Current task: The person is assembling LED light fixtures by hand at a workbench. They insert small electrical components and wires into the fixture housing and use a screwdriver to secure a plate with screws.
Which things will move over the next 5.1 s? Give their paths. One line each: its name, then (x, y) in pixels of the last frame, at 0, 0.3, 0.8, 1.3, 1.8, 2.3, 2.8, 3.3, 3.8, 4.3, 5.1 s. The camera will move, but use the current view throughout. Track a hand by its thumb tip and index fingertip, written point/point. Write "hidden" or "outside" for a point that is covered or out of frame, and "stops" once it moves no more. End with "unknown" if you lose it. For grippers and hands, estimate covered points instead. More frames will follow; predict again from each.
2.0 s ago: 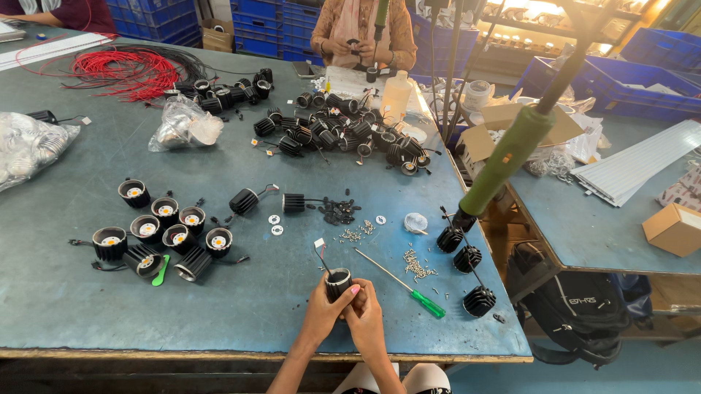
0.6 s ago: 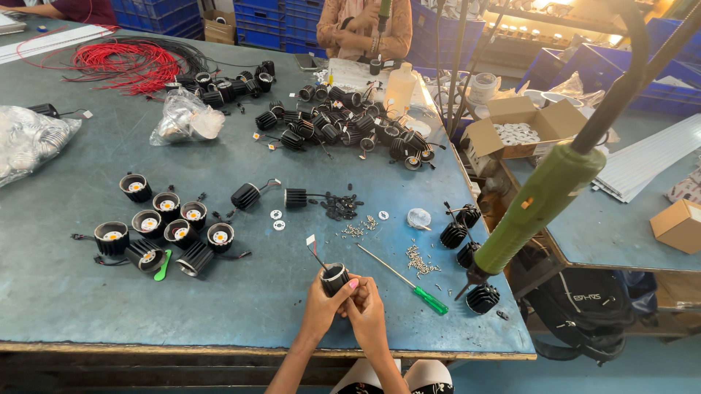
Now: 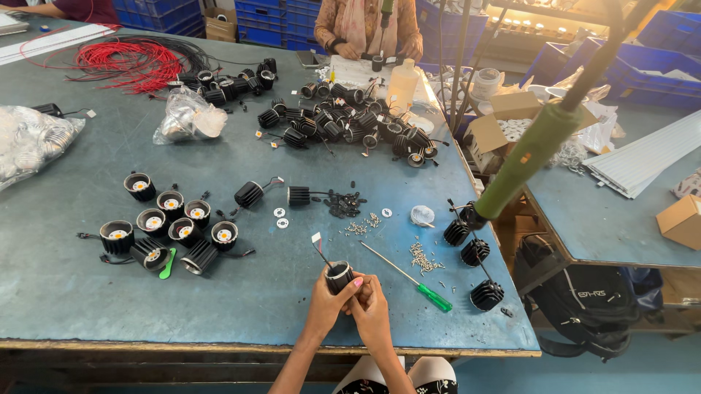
black finned light housing with wired LED chip: (338, 277) (339, 278) (335, 276) (357, 296) (401, 340) (400, 310) (392, 310) (388, 312) (384, 312) (384, 308) (372, 311)
left hand: (357, 279)/(351, 273) (358, 280)/(352, 273) (351, 274)/(345, 268) (378, 298)/(373, 289) (426, 358)/(421, 330) (333, 300)/(305, 267) (299, 274)/(270, 248) (240, 265)/(214, 244) (262, 267)/(242, 244) (342, 322)/(338, 297) (380, 330)/(364, 303)
right hand: (350, 294)/(350, 277) (350, 293)/(350, 278) (349, 295)/(354, 281) (386, 334)/(391, 312) (410, 360)/(408, 342) (381, 326)/(386, 297) (376, 328)/(382, 304) (374, 329)/(378, 306) (371, 328)/(378, 302) (372, 325)/(378, 299) (368, 325)/(374, 296)

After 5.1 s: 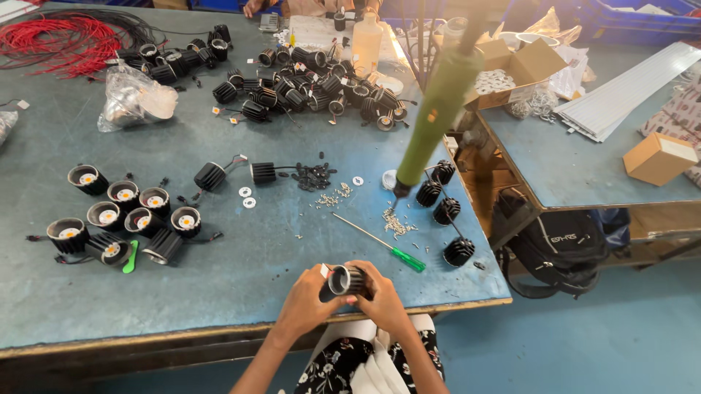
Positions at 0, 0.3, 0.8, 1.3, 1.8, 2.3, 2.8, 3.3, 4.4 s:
black finned light housing with wired LED chip: (346, 281) (348, 281) (350, 282) (350, 282) (350, 276) (348, 278) (349, 278) (329, 286) (330, 289)
left hand: (355, 299)/(339, 275) (354, 298)/(342, 272) (353, 298)/(343, 275) (354, 299)/(345, 276) (355, 295)/(338, 281) (356, 297)/(339, 284) (356, 298)/(340, 282) (331, 303)/(322, 282) (345, 297)/(324, 273)
right hand: (344, 295)/(348, 267) (345, 296)/(352, 266) (350, 297)/(354, 267) (353, 298)/(353, 268) (350, 292)/(353, 264) (347, 293)/(353, 265) (347, 294)/(352, 268) (333, 305)/(337, 277) (336, 304)/(330, 289)

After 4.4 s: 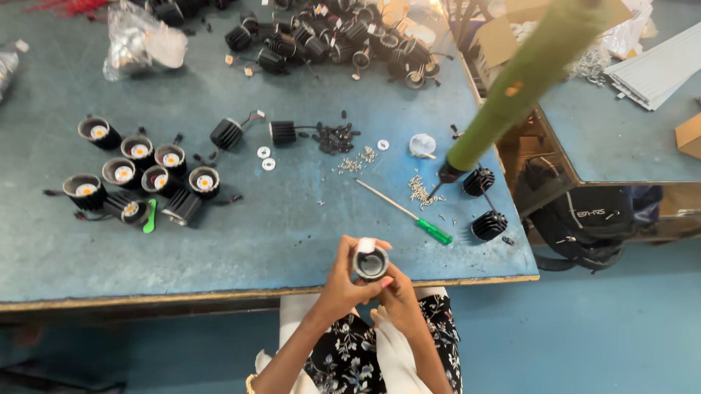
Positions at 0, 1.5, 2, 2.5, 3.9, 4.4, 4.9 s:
black finned light housing with wired LED chip: (370, 264) (347, 258) (350, 259) (370, 273) (377, 293) (371, 256) (374, 254)
left hand: (388, 278)/(369, 248) (364, 270)/(360, 255) (367, 275)/(362, 257) (393, 295)/(383, 260) (395, 313)/(378, 273) (387, 283)/(378, 241) (370, 248)/(376, 241)
right hand: (372, 279)/(368, 262) (326, 317)/(328, 300) (311, 340)/(306, 325) (381, 306)/(389, 284) (390, 294)/(385, 285) (387, 252)/(384, 244) (382, 244)/(378, 238)

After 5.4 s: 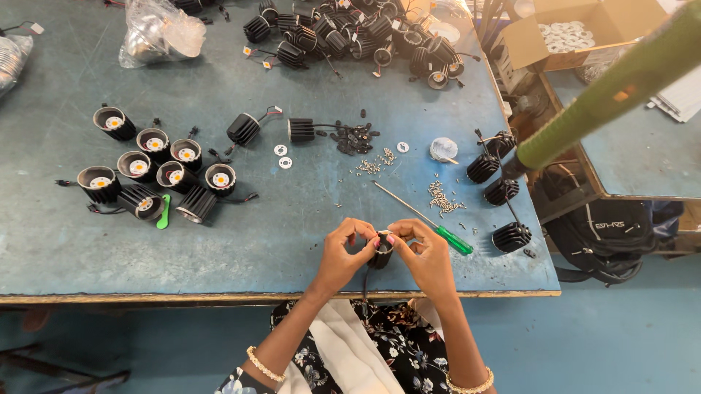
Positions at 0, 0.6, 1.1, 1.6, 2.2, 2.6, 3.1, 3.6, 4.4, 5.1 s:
small white round LED holder plate: (285, 162) (285, 162) (285, 162) (285, 162) (285, 162) (285, 162) (354, 197) (386, 243) stops
right hand: (390, 239)/(390, 230) (394, 238)/(385, 228) (389, 243)/(390, 230) (394, 245)/(389, 237) (361, 182)/(356, 175) (283, 172)/(278, 154) (362, 208)/(360, 190) (383, 255)/(387, 236) stops

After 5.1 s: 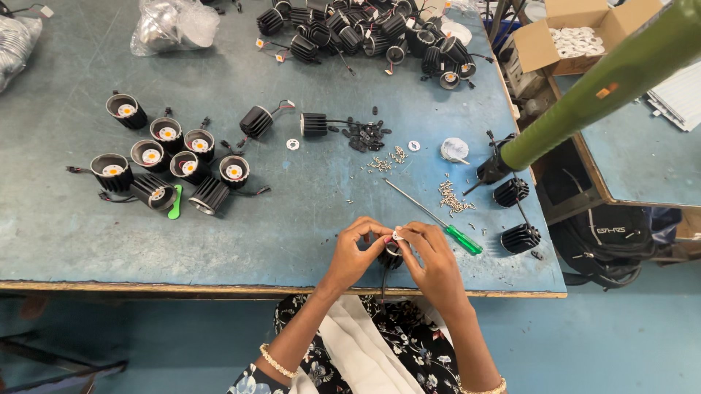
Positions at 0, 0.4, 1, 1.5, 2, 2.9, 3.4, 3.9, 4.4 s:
left hand: (389, 238)/(392, 233) (390, 238)/(392, 234) (391, 241)/(393, 236) (394, 243)/(392, 237) (394, 242)/(390, 237) (396, 244)/(394, 238) (394, 241)/(391, 238) (396, 244)/(393, 241) (398, 249)/(400, 241)
right hand: (399, 246)/(400, 232) (401, 248)/(399, 233) (407, 240)/(404, 226) (407, 242)/(400, 228) (408, 244)/(405, 237) (406, 244)/(406, 239) (401, 248)/(401, 244) (403, 248)/(401, 243) (409, 250)/(409, 243)

